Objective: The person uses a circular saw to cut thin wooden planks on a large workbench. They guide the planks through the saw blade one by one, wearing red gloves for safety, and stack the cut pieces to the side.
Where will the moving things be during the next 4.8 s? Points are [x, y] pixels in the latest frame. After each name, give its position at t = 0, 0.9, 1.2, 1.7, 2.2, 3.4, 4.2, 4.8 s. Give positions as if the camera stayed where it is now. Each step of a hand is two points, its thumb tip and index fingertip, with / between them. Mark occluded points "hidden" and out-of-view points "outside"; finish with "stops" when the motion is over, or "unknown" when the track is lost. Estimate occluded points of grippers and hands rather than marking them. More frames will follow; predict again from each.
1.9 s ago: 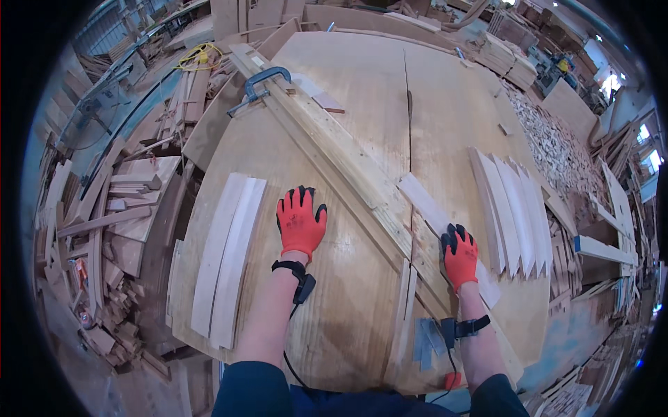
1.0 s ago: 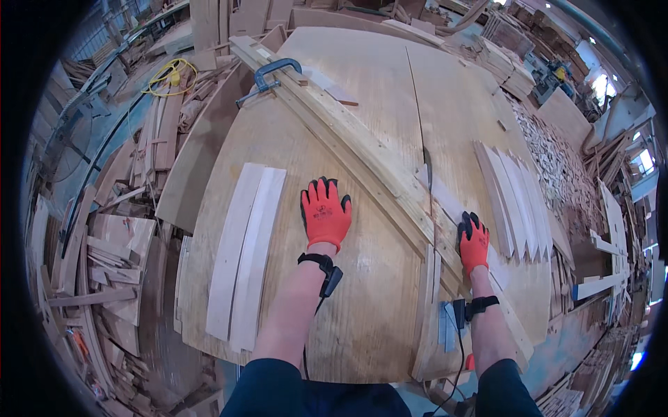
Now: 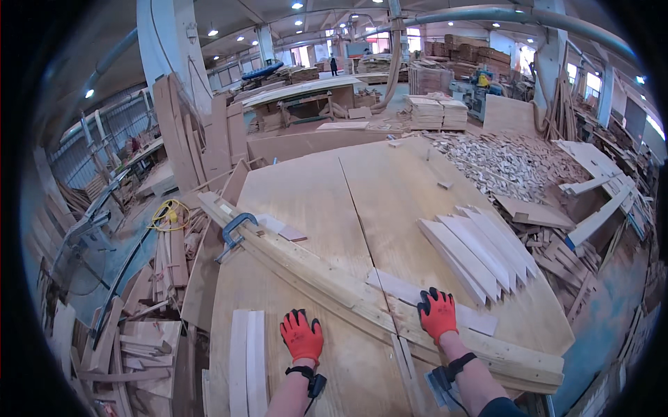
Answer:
pale wooden plank: [433, 302] [428, 291] [432, 300] [444, 306] [388, 275] [353, 258] [350, 212] [348, 200]
plywood sliding saw table with angled fence: [350, 281] [362, 272] [362, 272] [362, 272] [362, 272] [361, 268] [353, 230] [356, 212]
small wood offcut: [373, 278] [373, 278] [374, 278] [472, 253] hidden hidden hidden hidden
left hand: [317, 323]/[301, 311] [356, 294]/[339, 279] [385, 288]/[367, 281] [453, 277]/[456, 253] [357, 307]/[348, 284] [343, 265]/[336, 255] [346, 217]/[342, 212] [342, 205]/[340, 201]
right hand: [421, 308]/[426, 294] [443, 323]/[453, 302] [461, 347]/[473, 321] [468, 352]/[483, 326] [426, 315]/[433, 292] [422, 301]/[424, 288] [427, 254]/[430, 246] [406, 228]/[412, 229]

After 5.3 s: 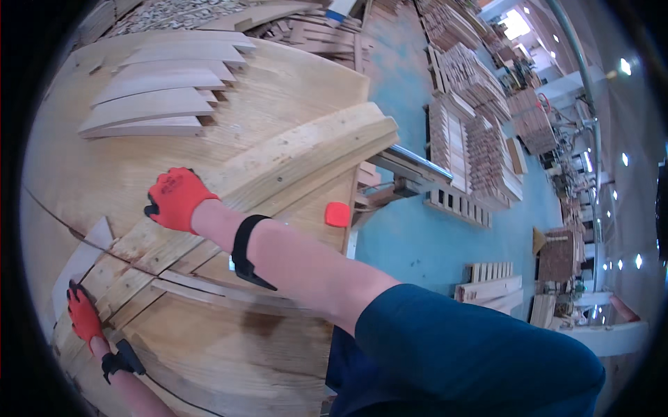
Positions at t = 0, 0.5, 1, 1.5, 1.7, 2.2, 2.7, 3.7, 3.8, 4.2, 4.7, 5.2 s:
pale wooden plank: [75, 267] [77, 260] [87, 254] [73, 255] [71, 250] [69, 243] [65, 254] [191, 29] [190, 30] [179, 34] stops
pale wooden plank: outside outside outside outside outside outside outside outside outside [129, 404] [86, 197] [120, 151]
plywood sliding saw table with angled fence: [110, 276] [107, 273] [102, 264] [102, 258] [101, 250] stops
small wood offcut: hidden hidden hidden [98, 206] [114, 193] hidden hidden hidden hidden hidden hidden hidden
left hand: [78, 290]/[69, 287] [79, 284]/[70, 282] [80, 285]/[76, 283] [74, 272]/[65, 273] [74, 265]/[67, 268] [112, 332]/[89, 340] [197, 414]/outside outside outside [167, 406]/[135, 392] [116, 281]/[88, 256] [153, 357]/[137, 366]
right hand: [149, 218]/[159, 201] [152, 210]/[164, 190] [158, 202]/[168, 196] [106, 213]/[106, 182] [122, 203]/[121, 181] [78, 216]/[66, 195] [84, 234]/[71, 217] [221, 45]/[209, 36] [220, 46]/[208, 37] [174, 58]/[165, 44] [143, 185]/[128, 160] [147, 173]/[133, 152]

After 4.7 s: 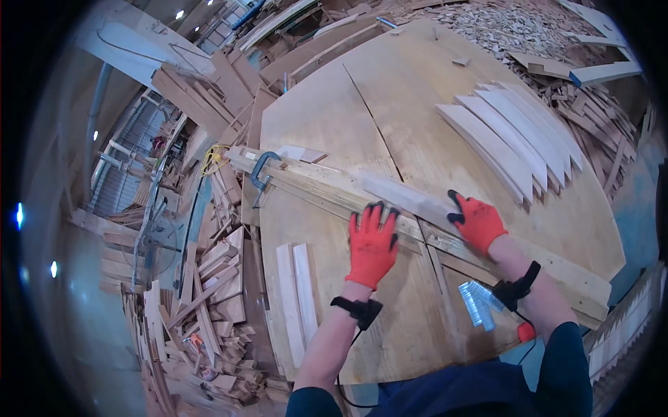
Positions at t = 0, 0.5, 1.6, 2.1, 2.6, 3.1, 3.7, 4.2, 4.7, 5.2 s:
pale wooden plank: [430, 212] [458, 195] [453, 196] [435, 155] [419, 117] [413, 98] [416, 99] [451, 130] [459, 129] [473, 147]
plywood sliding saw table with angled fence: [386, 196] [386, 196] [386, 196] [366, 163] [366, 131] [356, 114] [357, 112] [374, 138] [402, 172] [402, 172]
small wood offcut: hidden hidden hidden hidden hidden hidden [387, 136] [387, 136] [387, 136] [417, 177]
left hand: [393, 238]/[392, 213] [347, 266]/[330, 255] [347, 257]/[329, 249] [341, 220]/[325, 213] unknown
right hand: [452, 220]/[454, 195] [456, 207]/[458, 185] [461, 203]/[461, 187] [443, 169]/[447, 154] [430, 128]/[431, 118] [422, 112]/[424, 102] [417, 116]/[420, 106] [438, 144]/[442, 130] [462, 151]/[463, 137] [515, 194]/[519, 169]

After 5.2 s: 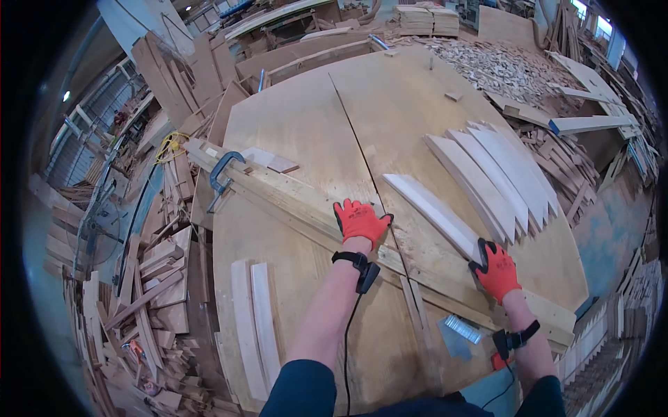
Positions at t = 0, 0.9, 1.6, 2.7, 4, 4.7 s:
pale wooden plank: [446, 221] [458, 237] [357, 206] [353, 197] [344, 181] [345, 182]
plywood sliding saw table with angled fence: [360, 222] [360, 222] [360, 222] [363, 226] [362, 209] [362, 209]
left hand: [384, 218]/[365, 210] [448, 253]/[452, 222] [361, 224]/[348, 206] [346, 209]/[337, 194] [336, 190]/[329, 177] [341, 190]/[334, 178]
right hand: [474, 269]/[484, 244] [475, 282]/[485, 259] [409, 235]/[401, 219] [432, 244]/[430, 225] [444, 243]/[443, 231] [453, 243]/[449, 230]

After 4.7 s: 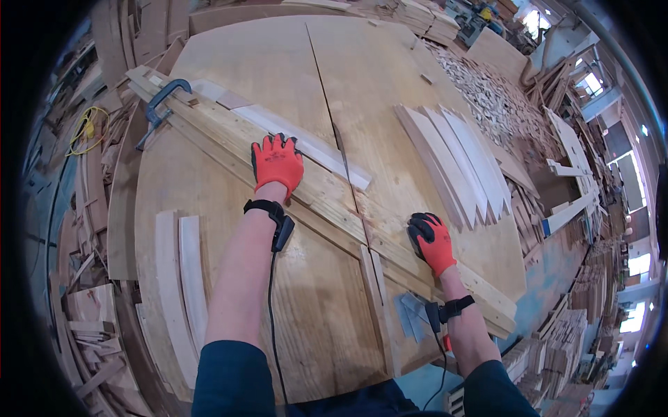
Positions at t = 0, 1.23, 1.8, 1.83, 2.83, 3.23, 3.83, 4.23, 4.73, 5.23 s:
pale wooden plank: [305, 144] [317, 202] [338, 238] [338, 238] [444, 223] [519, 224] [514, 219] stops
pale wooden plank: [172, 297] [172, 297] [172, 297] [172, 297] [184, 384] [236, 388] [408, 345] [451, 297] [452, 306] [438, 300]
plywood sliding saw table with angled fence: [318, 179] [338, 251] [356, 289] stops
small wood offcut: [360, 178] [377, 239] hidden hidden hidden hidden hidden hidden hidden hidden
left hand: [296, 155]/[289, 139] [307, 220]/[285, 198] [339, 251]/[321, 233] [338, 257]/[320, 238] [196, 394]/[169, 383] [253, 403]/[213, 384] [395, 358]/[414, 324] [388, 326]/[386, 291] [275, 343]/[246, 329] [274, 338]/[249, 324]
right hand: [415, 236]/[412, 221] [386, 250]/[401, 231] [463, 190]/[452, 181] [440, 194]/[430, 181] [450, 258]/[456, 233] [521, 254]/[524, 239] [509, 281]/[521, 257] [444, 321]/[456, 290] [430, 309]/[438, 287] [426, 298]/[430, 279]

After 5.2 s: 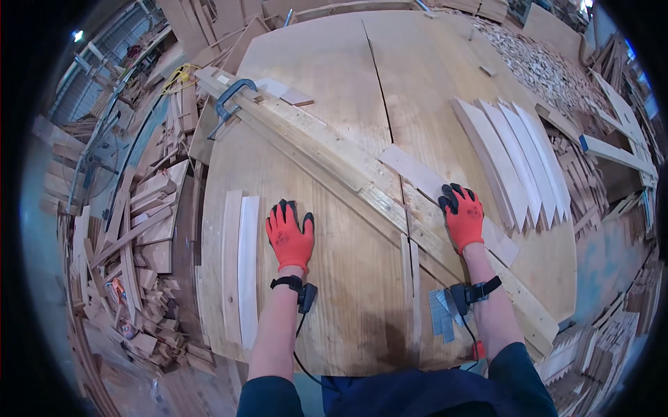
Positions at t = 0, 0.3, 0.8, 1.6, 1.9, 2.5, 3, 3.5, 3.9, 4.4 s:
pale wooden plank: [451, 201] [447, 202] [445, 207] [448, 211] [451, 213] [459, 214] [471, 218] [487, 218] [492, 222] [478, 221]
small wood offcut: hidden hidden hidden hidden [391, 162] [391, 162] [391, 162] [397, 155] [498, 237] hidden
right hand: [446, 206]/[450, 189] [441, 206]/[446, 191] [438, 207]/[444, 192] [443, 205]/[449, 189] [443, 207]/[449, 192] [439, 207]/[445, 194] [445, 209]/[455, 194] [452, 209]/[466, 200] [451, 210]/[464, 203] [450, 221]/[462, 205]

